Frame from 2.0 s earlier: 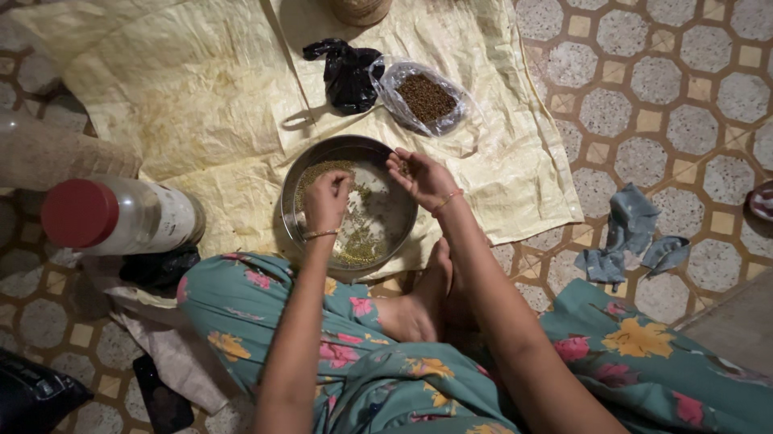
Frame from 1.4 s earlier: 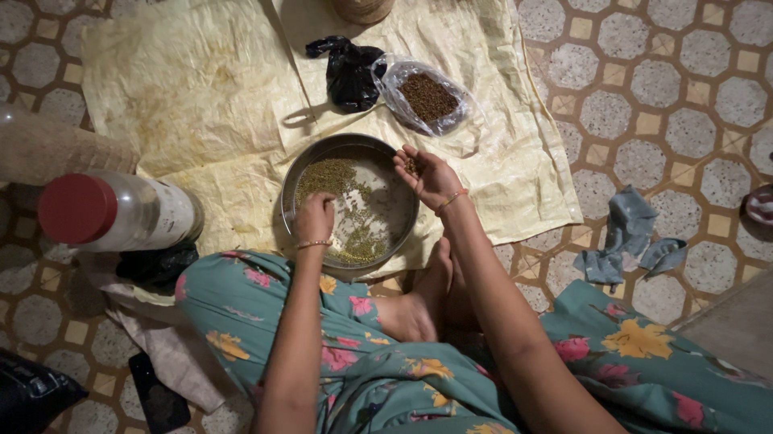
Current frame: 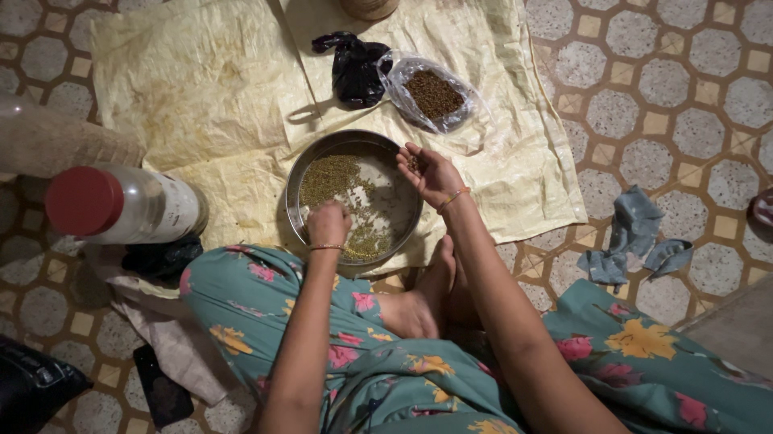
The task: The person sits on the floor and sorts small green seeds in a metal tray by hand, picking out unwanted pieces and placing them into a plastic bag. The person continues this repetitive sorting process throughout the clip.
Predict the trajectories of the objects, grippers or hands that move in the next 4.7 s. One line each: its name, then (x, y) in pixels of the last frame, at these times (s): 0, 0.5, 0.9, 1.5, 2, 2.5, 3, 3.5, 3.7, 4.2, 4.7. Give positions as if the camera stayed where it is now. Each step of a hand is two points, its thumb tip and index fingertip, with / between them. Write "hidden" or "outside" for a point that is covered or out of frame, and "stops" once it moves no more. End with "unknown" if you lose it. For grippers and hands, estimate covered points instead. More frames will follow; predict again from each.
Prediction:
handful of picked-out seeds: (417, 165) (387, 186) (409, 170) (412, 168) (414, 164) (428, 160) (434, 156) (436, 155) (435, 154) (442, 156) (443, 157)
left hand: (346, 217)/(346, 219) (366, 190)/(362, 188) (381, 227)/(376, 223) (370, 205)/(371, 202) (332, 183)/(340, 170) (389, 240)/(390, 207) (375, 215)/(372, 215) (379, 231)/(378, 228) (384, 230)/(381, 228) (385, 228)/(384, 227) (392, 234)/(388, 233)
right hand: (423, 147)/(408, 146) (393, 167)/(377, 170) (418, 152)/(400, 152) (422, 151)/(405, 149) (423, 149)/(408, 148) (438, 145)/(422, 141) (444, 141)/(430, 138) (447, 139)/(433, 134) (446, 139)/(431, 135) (452, 140)/(438, 135) (453, 143)/(439, 138)

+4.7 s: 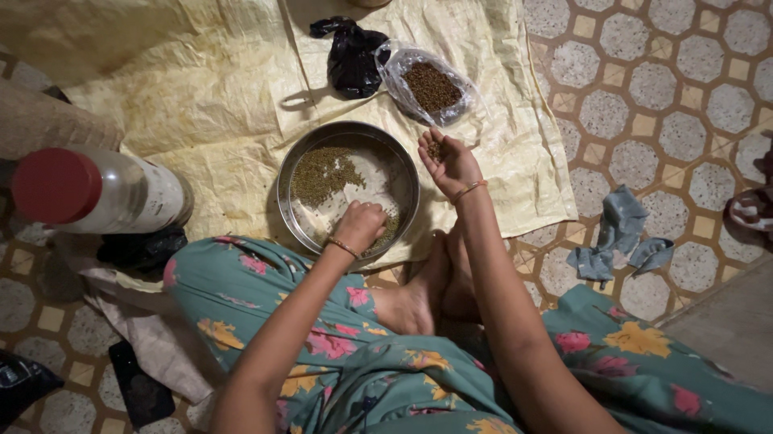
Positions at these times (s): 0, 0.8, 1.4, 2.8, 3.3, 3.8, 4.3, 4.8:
handful of picked-out seeds: (436, 151) (433, 155) (432, 155) (407, 174) (421, 164) (422, 162) (423, 160) (428, 158)
left hand: (381, 228)/(378, 226) (379, 219)/(383, 216) (388, 227)/(385, 225) (401, 181)/(399, 168) (388, 234)/(385, 228) (387, 232)/(386, 229) (389, 231)/(388, 225) (392, 233)/(390, 232)
right hand: (446, 136)/(432, 131) (443, 140)/(428, 136) (443, 140)/(428, 136) (414, 151)/(392, 154) (432, 146)/(413, 146) (433, 145)/(416, 145) (433, 145)/(416, 144) (438, 143)/(421, 142)

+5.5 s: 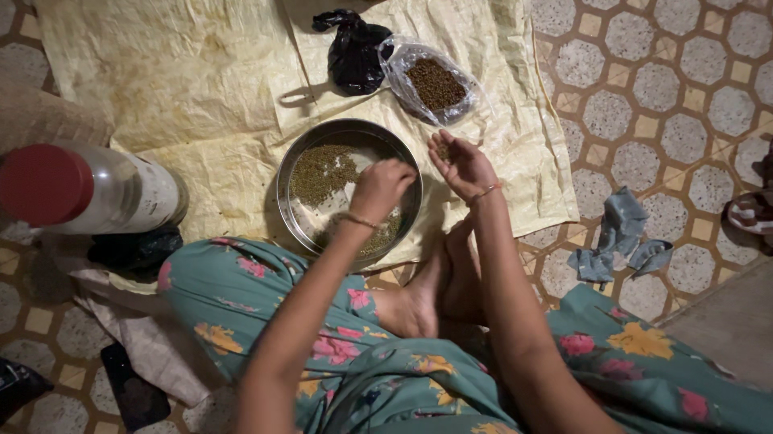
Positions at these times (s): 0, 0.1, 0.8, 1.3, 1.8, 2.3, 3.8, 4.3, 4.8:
left hand: (414, 180)/(413, 176) (394, 203)/(392, 204) (380, 238)/(378, 234) (379, 238)/(376, 233) (396, 197)/(398, 198) (397, 231)/(396, 233) (370, 221)/(366, 222) (345, 202)/(343, 200) (362, 213)/(359, 212)

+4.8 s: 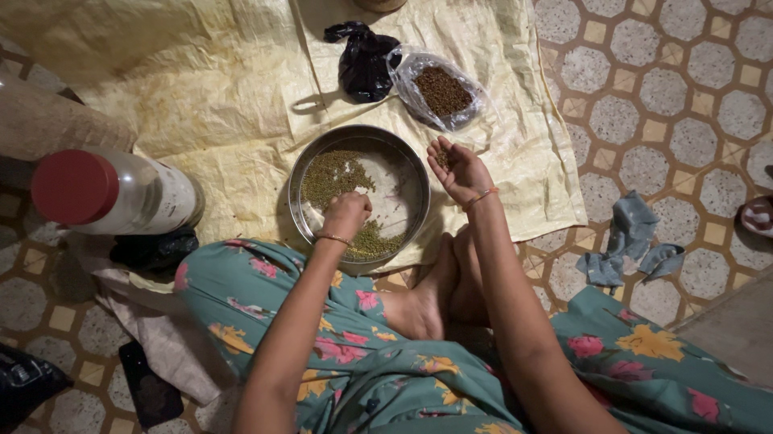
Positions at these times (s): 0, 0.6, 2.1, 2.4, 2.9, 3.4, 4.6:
handful of picked-out seeds: (444, 159) (444, 157) (453, 152) (450, 153) (441, 157) (423, 164) (440, 196)
left hand: (369, 214)/(367, 214) (374, 211)/(376, 211) (396, 203)/(392, 203) (406, 209)/(405, 202) (409, 179)/(407, 177) (351, 183)/(352, 181) (368, 240)/(365, 238)
right hand: (455, 143)/(439, 139) (455, 142)/(440, 137) (466, 137)/(450, 132) (463, 139)/(449, 135) (452, 143)/(437, 141) (432, 148)/(414, 144) (443, 178)/(429, 172)

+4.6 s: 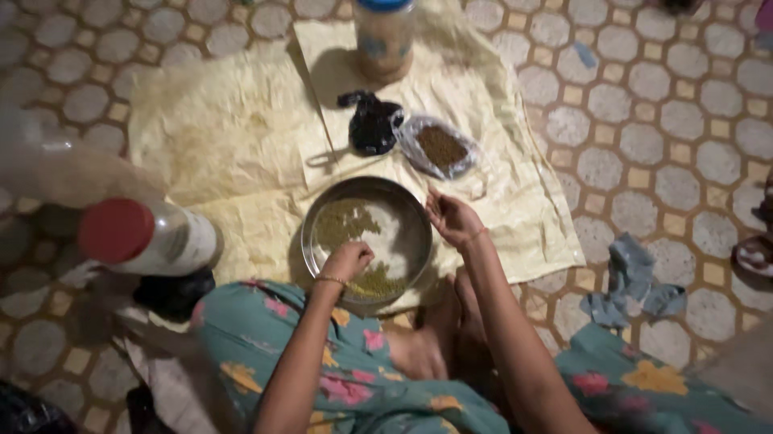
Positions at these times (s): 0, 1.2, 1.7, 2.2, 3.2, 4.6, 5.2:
left hand: (372, 256)/(369, 254) (405, 258)/(404, 258) (366, 250)/(365, 248) (348, 212)/(348, 208) (370, 196)/(367, 195) (365, 182)/(363, 182) (370, 185)/(369, 183)
right hand: (444, 195)/(431, 189) (472, 222)/(469, 222) (452, 151)/(444, 147) (461, 127)/(444, 108) (476, 158)/(445, 146) (469, 158)/(439, 150) (469, 157)/(440, 150)

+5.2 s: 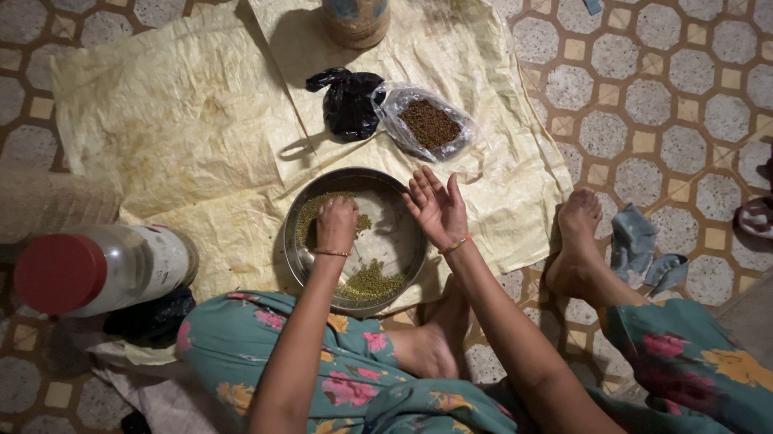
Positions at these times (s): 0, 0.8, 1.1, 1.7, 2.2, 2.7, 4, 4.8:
left hand: (354, 209)/(353, 206) (379, 200)/(377, 195) (384, 212)/(380, 207) (375, 206)/(374, 204) (374, 207)/(375, 211) (394, 222)/(390, 220) (392, 206)/(394, 203) (360, 203)/(363, 192)
right hand: (456, 175)/(425, 169) (428, 181)/(410, 181) (450, 174)/(436, 168) (457, 173)/(442, 167) (458, 171)/(443, 166) (456, 172)/(441, 166) (453, 168)/(438, 163) (397, 192)/(378, 195)

